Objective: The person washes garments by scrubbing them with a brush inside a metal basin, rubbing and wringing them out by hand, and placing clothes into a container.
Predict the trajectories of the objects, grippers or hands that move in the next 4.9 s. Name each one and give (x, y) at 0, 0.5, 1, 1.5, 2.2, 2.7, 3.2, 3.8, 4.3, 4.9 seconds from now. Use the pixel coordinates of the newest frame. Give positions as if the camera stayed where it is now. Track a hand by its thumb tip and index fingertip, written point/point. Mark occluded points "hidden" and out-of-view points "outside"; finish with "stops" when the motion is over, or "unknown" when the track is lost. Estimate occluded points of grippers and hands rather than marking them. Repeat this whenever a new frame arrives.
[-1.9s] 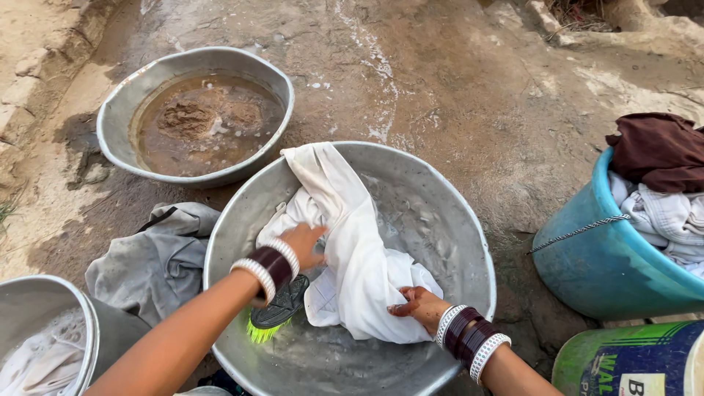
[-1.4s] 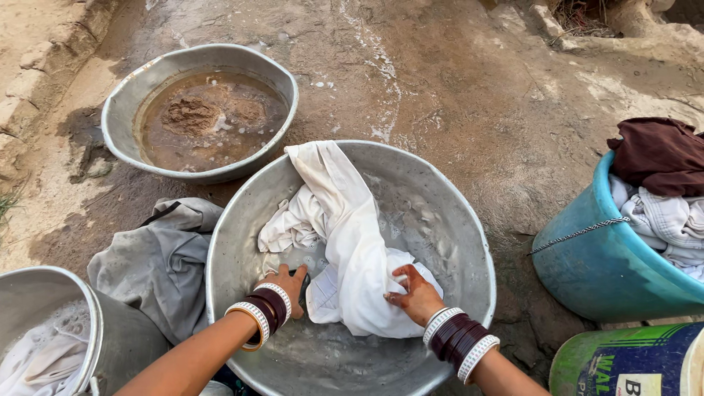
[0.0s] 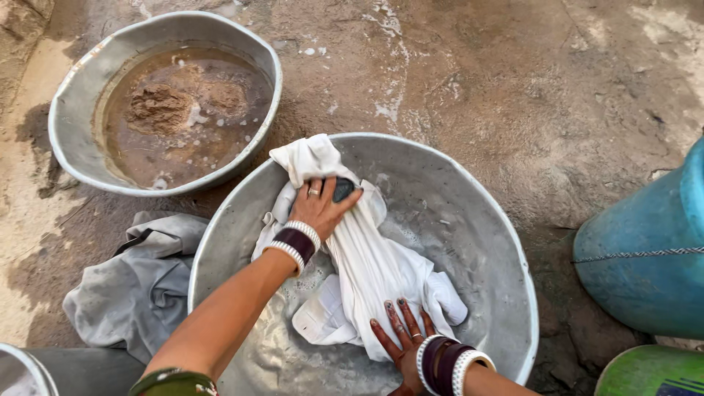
white garment: (361, 251) (355, 247) (348, 235) (347, 228) (355, 263) (355, 245) (358, 247) (358, 242) (350, 248) (348, 247)
black scrub brush with neon green bristles: (333, 194) (329, 207) (337, 293) (350, 285) (354, 373) (371, 280) (370, 301) (361, 255) (354, 335) (346, 341)
left hand: (342, 216)/(363, 200) (347, 226)/(367, 202) (346, 275)/(334, 253) (355, 258)/(360, 258) (381, 368)/(369, 334) (376, 289)/(394, 274) (379, 322)/(394, 295) (374, 264)/(367, 253) (374, 320)/(357, 289) (370, 323)/(357, 312)
right hand: outside/(376, 323) (391, 381)/(368, 313) (363, 236)/(375, 218) (371, 237)/(377, 230) (412, 337)/(417, 306) outside/(362, 353) outside/(364, 351) outside/(358, 345) (393, 261)/(392, 258) (411, 301)/(403, 262)

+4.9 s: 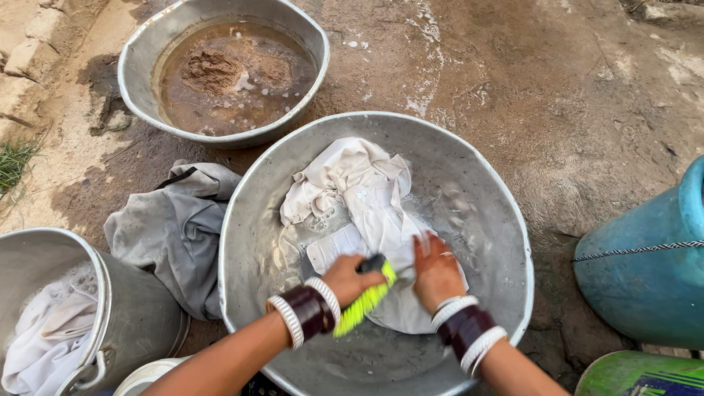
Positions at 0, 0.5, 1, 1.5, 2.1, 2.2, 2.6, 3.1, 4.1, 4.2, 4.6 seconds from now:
white garment: (372, 218) (378, 224) (383, 222) (384, 219) (383, 212) (386, 221) (383, 218) (380, 218) (372, 211) (377, 226) (384, 215)
black scrub brush with neon green bristles: (363, 293) (359, 178) (368, 198) (377, 205) (392, 224) (368, 173) (369, 188) (358, 167) (309, 258) (303, 269) (303, 269)
left hand: (387, 280)/(374, 273) (373, 202)/(382, 175) (381, 226)/(378, 199) (390, 234)/(386, 213) (393, 255)/(419, 236) (376, 201)/(390, 175) (371, 212)/(395, 200) (369, 199)/(382, 180) (401, 232)/(417, 228) (395, 214)/(410, 214) (346, 116)/(356, 112)
right hand: (424, 275)/(421, 238) (380, 352)/(382, 281) (380, 352)/(383, 279) (382, 357)/(382, 281) (378, 354)/(383, 282) (376, 353)/(380, 281) (377, 355)/(380, 282) (377, 351)/(379, 279) (399, 248)/(406, 237) (399, 242)/(412, 236) (430, 250)/(433, 235)

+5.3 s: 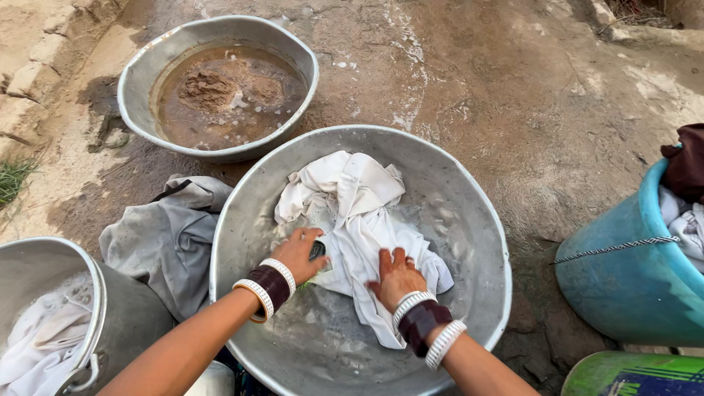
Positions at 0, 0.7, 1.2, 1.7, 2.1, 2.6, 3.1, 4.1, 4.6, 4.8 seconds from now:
white garment: (365, 231) (360, 228) (359, 228) (360, 224) (364, 227) (363, 219) (380, 230) (359, 237) (357, 231) (366, 228)
black scrub brush with neon green bristles: (308, 256) (313, 254) (311, 253) (338, 279) (320, 291) (382, 265) (387, 205) (326, 259) (306, 259) (303, 267)
left hand: (322, 254)/(317, 231) (328, 268)/(323, 235) (328, 266)/(323, 233) (355, 262)/(355, 276) (339, 271)/(337, 277) (386, 284)/(378, 239) (394, 235)/(399, 204) (341, 289)/(335, 248) (331, 284)/(316, 245) (330, 285)/(313, 247)
right hand: (370, 289)/(382, 260) (379, 261)/(391, 246) (381, 255)/(390, 244) (389, 252)/(389, 246) (412, 255)/(415, 253) (346, 360)/(352, 309) (350, 368)/(354, 309) (350, 210)/(360, 211) (362, 192)/(368, 185) (402, 191)/(394, 188)

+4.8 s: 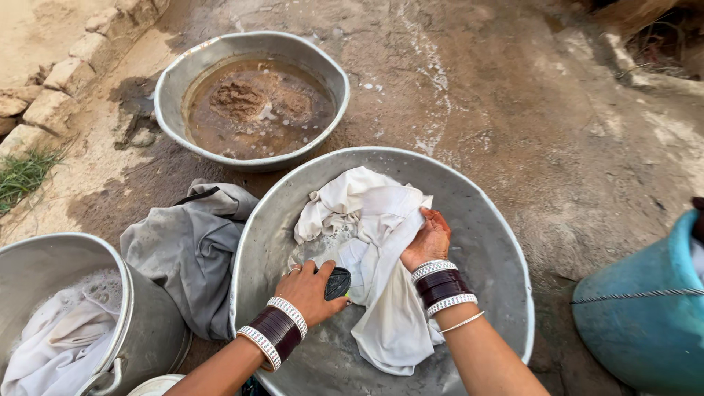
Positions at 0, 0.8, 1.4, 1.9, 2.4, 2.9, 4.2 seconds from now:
white garment: (383, 247) (378, 250) (378, 237) (383, 243) (385, 238) (380, 239) (364, 237)
black scrub brush with neon green bristles: (329, 285) (327, 298) (389, 248) (373, 224) (363, 201) (355, 205) (364, 323)
left hand: (344, 302)/(330, 261) (351, 305)/(331, 269) (390, 265)/(415, 247) (377, 236)/(392, 221) (370, 220)/(387, 205) (363, 227)/(377, 203) (324, 233)/(325, 228)
right hand: (422, 214)/(414, 210) (395, 278)/(395, 271) (363, 359)/(389, 293) (362, 352)/(387, 291) (367, 355)/(391, 291) (364, 360)/(386, 297) (398, 242)/(382, 240)

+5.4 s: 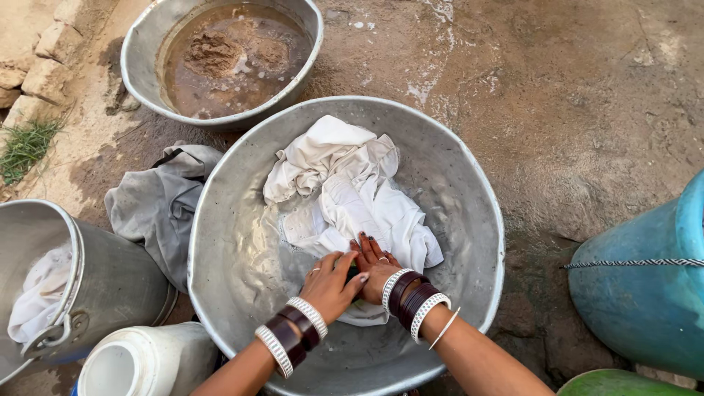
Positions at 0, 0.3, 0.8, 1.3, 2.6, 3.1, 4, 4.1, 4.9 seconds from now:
black scrub brush with neon green bristles: (343, 278) (341, 285) (336, 187) (329, 182) (358, 230) (288, 232) (292, 234) (296, 233) (366, 241)
left hand: (365, 277)/(352, 249) (330, 313)/(336, 255) (347, 201)/(339, 162) (338, 197)/(338, 164) (366, 249)/(379, 221) (304, 237)/(285, 216) (306, 241)/(283, 216) (310, 242)/(276, 213) (374, 259)/(372, 224)
right hand: (351, 280)/(351, 241) (373, 261)/(359, 232) (347, 321)/(354, 250) (346, 315)/(350, 244) (349, 322)/(356, 260) (376, 242)/(383, 227) (344, 263)/(343, 240) (357, 302)/(347, 259) (349, 337)/(352, 272)

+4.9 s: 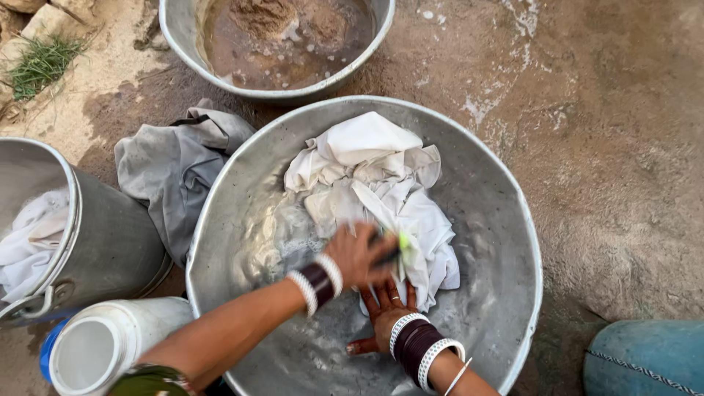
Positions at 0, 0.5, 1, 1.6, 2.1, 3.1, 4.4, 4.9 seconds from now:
black scrub brush with neon green bristles: (382, 249) (365, 262) (310, 227) (358, 248) (365, 258) (334, 184) (303, 261) (302, 262)
left hand: (389, 274)/(395, 236) (377, 270)/(380, 233) (329, 242)/(319, 209) (361, 273)/(374, 234) (362, 276)/(390, 251) (341, 206)/(356, 175) (317, 286)/(320, 246) (312, 287)/(316, 246)
right hand: (348, 353)/(363, 282) (352, 353)/(367, 282) (356, 286)/(364, 264) (368, 306)/(372, 264) (361, 328)/(377, 271) (359, 307)/(371, 262) (427, 230)/(428, 230) (387, 274)/(385, 241)

